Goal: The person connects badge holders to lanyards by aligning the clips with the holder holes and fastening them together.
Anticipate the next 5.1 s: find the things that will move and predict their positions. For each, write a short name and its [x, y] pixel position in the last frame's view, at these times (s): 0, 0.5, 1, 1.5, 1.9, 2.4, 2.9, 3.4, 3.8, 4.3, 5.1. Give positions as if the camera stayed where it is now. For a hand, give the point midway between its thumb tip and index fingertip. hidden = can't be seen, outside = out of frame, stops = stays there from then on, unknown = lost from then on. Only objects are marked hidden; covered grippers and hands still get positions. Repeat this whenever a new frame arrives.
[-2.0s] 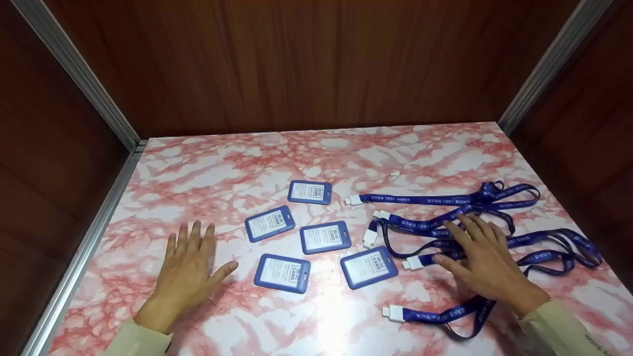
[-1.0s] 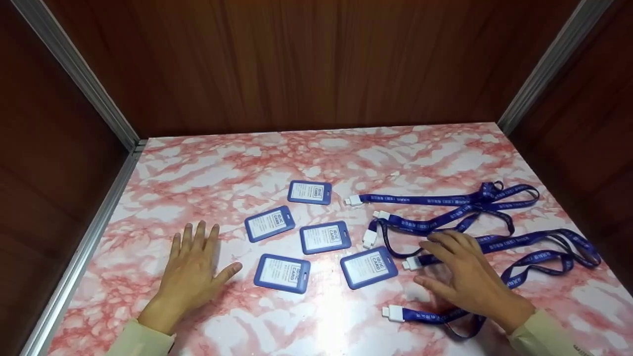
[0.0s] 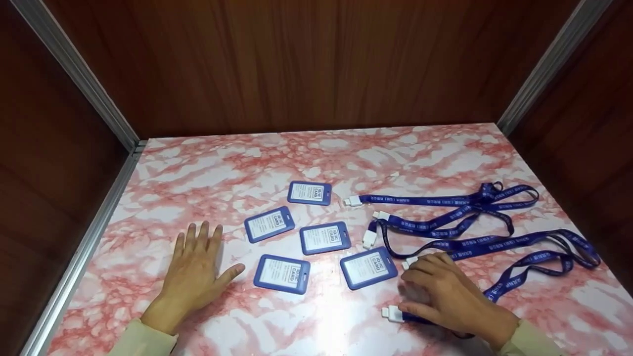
blue lanyard with white clip: [512, 283] [512, 283] [511, 282] [510, 283] [513, 285] [515, 285] [516, 287] [519, 290] [520, 291] stops
right hand: [404, 291] [398, 309] [397, 316] [396, 312] [396, 300] [399, 292] [401, 287] stops

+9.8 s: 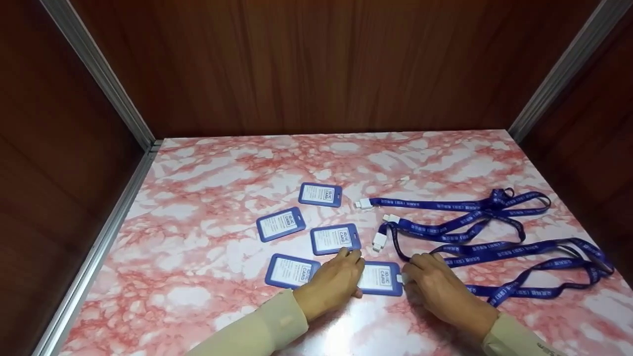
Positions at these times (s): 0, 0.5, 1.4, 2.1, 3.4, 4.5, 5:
left hand: [368, 277] [367, 277] [366, 281] [368, 276] [345, 267] [322, 270] [314, 269]

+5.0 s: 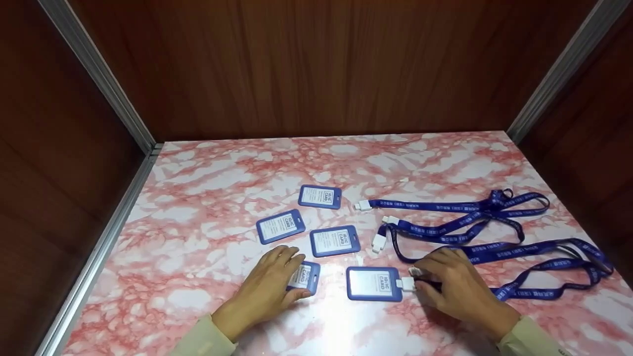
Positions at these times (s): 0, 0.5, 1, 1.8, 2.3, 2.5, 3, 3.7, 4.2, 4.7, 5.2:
blue lanyard with white clip: [514, 251] [514, 251] [515, 252] [514, 254] [512, 259] [510, 261] [506, 262] [500, 262] [495, 262] [491, 262] [489, 261]
right hand: [418, 271] [423, 267] [422, 265] [423, 267] [420, 267] [418, 266] [412, 263] [406, 259] [399, 254] [394, 253] [390, 254]

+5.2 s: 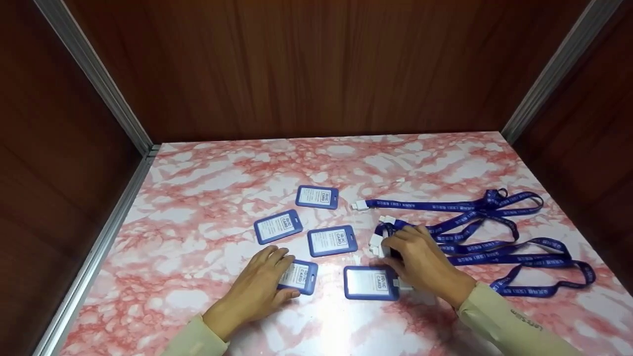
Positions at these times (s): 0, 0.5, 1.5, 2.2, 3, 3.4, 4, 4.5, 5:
blue lanyard with white clip: [484, 259] [480, 259] [475, 258] [472, 258] [471, 258] [470, 259] [469, 258] stops
right hand: [386, 253] [382, 254] [371, 252] [368, 250] [366, 253] [362, 252] [361, 255] [355, 257] [354, 256]

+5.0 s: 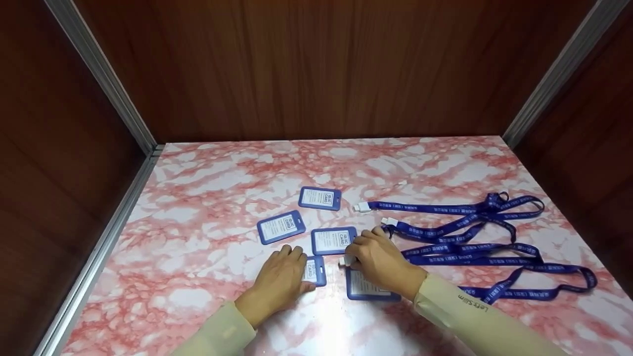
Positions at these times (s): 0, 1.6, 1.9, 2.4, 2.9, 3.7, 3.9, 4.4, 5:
right hand: [356, 257] [345, 264] stops

